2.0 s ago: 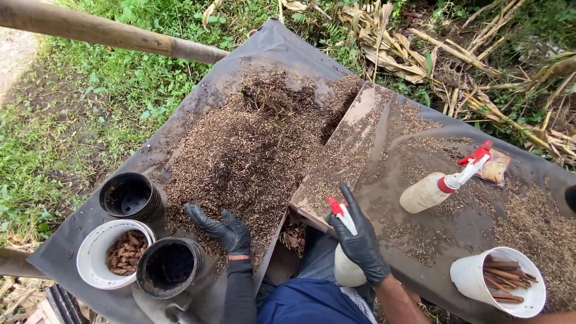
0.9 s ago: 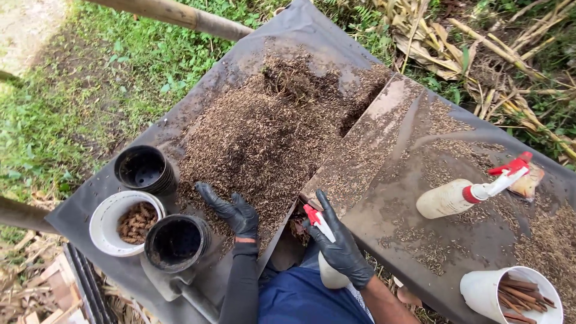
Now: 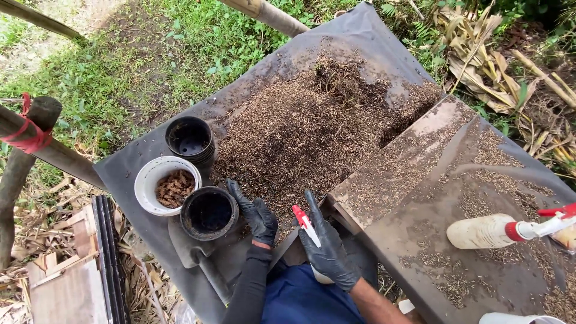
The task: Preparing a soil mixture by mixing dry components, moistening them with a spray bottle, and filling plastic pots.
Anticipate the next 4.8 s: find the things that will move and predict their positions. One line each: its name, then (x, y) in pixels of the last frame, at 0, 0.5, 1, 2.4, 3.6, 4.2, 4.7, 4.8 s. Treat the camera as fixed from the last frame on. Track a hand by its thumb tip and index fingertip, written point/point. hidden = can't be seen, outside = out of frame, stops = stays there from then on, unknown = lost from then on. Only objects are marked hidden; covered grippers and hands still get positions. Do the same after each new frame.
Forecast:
white spray bottle with red trigger: (317, 252) (312, 245) (343, 243) (376, 241) (368, 250) (370, 243) (368, 239) (367, 238)
left hand: (257, 200)/(233, 182) (257, 201)/(234, 182) (258, 199)/(234, 182) (259, 197)/(238, 180) (268, 194)/(248, 177) stops
right hand: (300, 227)/(308, 194) (298, 232)/(305, 197) (331, 210)/(353, 177) (385, 203)/(412, 180) (375, 207)/(390, 187) (376, 211)/(399, 187) stops

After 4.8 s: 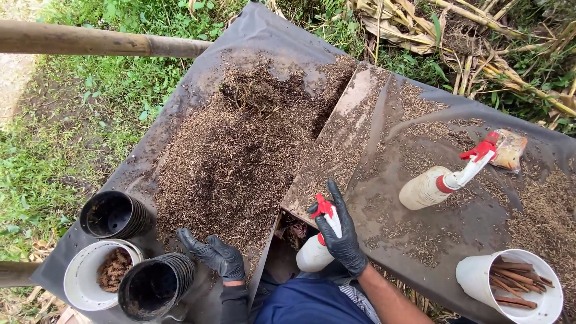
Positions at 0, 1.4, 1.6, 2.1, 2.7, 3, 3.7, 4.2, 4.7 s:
white spray bottle with red trigger: (318, 244) (313, 243) (316, 248) (312, 243) (311, 247) (309, 247) (309, 254) (306, 254) (305, 250)
right hand: (318, 216)/(332, 183) (314, 216)/(328, 184) (314, 219)/(321, 188) (312, 218)/(325, 186) (304, 226)/(312, 191) (302, 227)/(310, 191) (298, 232)/(297, 200) (297, 229)/(297, 194) (300, 224)/(306, 188)

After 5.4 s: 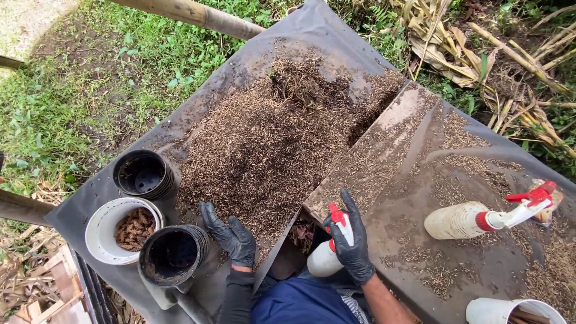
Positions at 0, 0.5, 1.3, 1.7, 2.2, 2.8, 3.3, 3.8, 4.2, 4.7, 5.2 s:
white spray bottle with red trigger: (327, 252) (327, 249) (316, 265) (313, 280) (292, 264) (272, 272) (290, 267) (326, 255) (362, 244) (403, 241) (396, 246)
right hand: (333, 222)/(345, 192) (333, 219)/(349, 192) (306, 244)/(318, 206) (300, 247)/(306, 206) (284, 222)/(292, 186) (245, 221)/(256, 178) (266, 207)/(280, 165) (304, 189)/(316, 157) (364, 181)/(378, 149) (407, 177)/(419, 146) (396, 176)/(396, 154)

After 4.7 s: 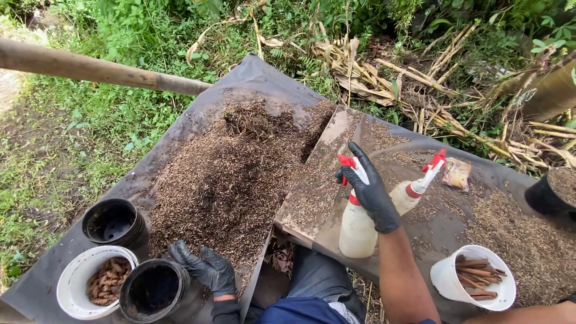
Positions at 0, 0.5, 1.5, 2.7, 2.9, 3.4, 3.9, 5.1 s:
white spray bottle with red trigger: (357, 221) (354, 228) (342, 229) (300, 199) (287, 215) (277, 240) (287, 215) (329, 202)
right hand: (345, 168)/(348, 144) (337, 170)/(335, 155) (328, 174)/(326, 157) (256, 163)/(254, 138) (231, 185)/(226, 153) (221, 206)/(215, 187) (252, 167)/(249, 149) (303, 150)/(301, 138)

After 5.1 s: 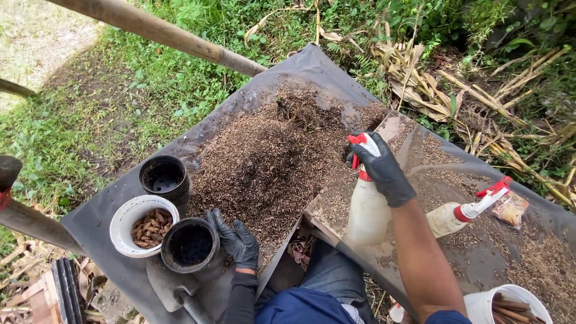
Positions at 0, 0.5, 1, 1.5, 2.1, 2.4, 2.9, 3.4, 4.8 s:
white spray bottle with red trigger: (368, 205) (381, 218) (392, 217) (403, 220) (406, 225) (403, 231) (400, 228) (415, 186) (416, 193)
stained white spray bottle with red trigger: (449, 218) (449, 218) (449, 218) (449, 218) (449, 218) (449, 218) (449, 218) (449, 218) (473, 211)
right hand: (354, 148)/(353, 135) (365, 162)/(364, 142) (373, 166)/(379, 140) (382, 174)/(383, 147) (408, 191)/(421, 159) (396, 212)/(417, 180) (397, 216)/(411, 205) (415, 174)/(432, 168) (462, 200)/(499, 200)

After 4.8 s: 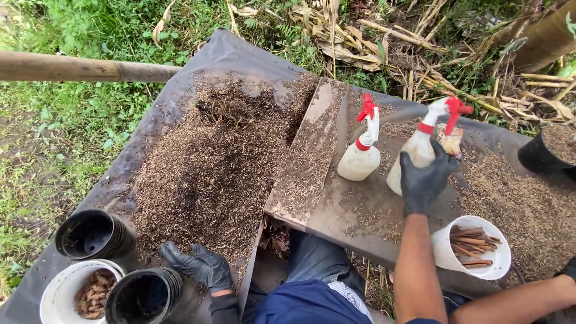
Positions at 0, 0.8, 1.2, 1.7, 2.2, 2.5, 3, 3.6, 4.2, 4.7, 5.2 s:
stained white spray bottle with red trigger: (415, 157) (407, 185) (407, 185) (403, 188) (399, 192) stops
black plastic pot: (140, 298) (140, 298) (140, 298) (140, 298) (140, 298) (140, 298) (140, 298) (135, 304) (148, 247) (184, 218) (221, 233)
left hand: (194, 246)/(169, 243) (195, 246)/(169, 243) (194, 245)/(170, 241) (193, 245)/(170, 241) (195, 243)/(169, 239) (217, 250)/(195, 243) (190, 300)/outside (175, 271)/(111, 300) (181, 287)/(110, 320) (168, 288)/outside (206, 316)/outside
right hand: (402, 152)/(433, 142) (392, 187)/(425, 193) (391, 188)/(428, 190) (391, 193)/(443, 194) (312, 229)/(308, 234) (267, 232)/(269, 205) outside/(152, 256) outside/(96, 274) (135, 282)/(132, 224) (176, 228)/(181, 185) (209, 265)/(203, 215)

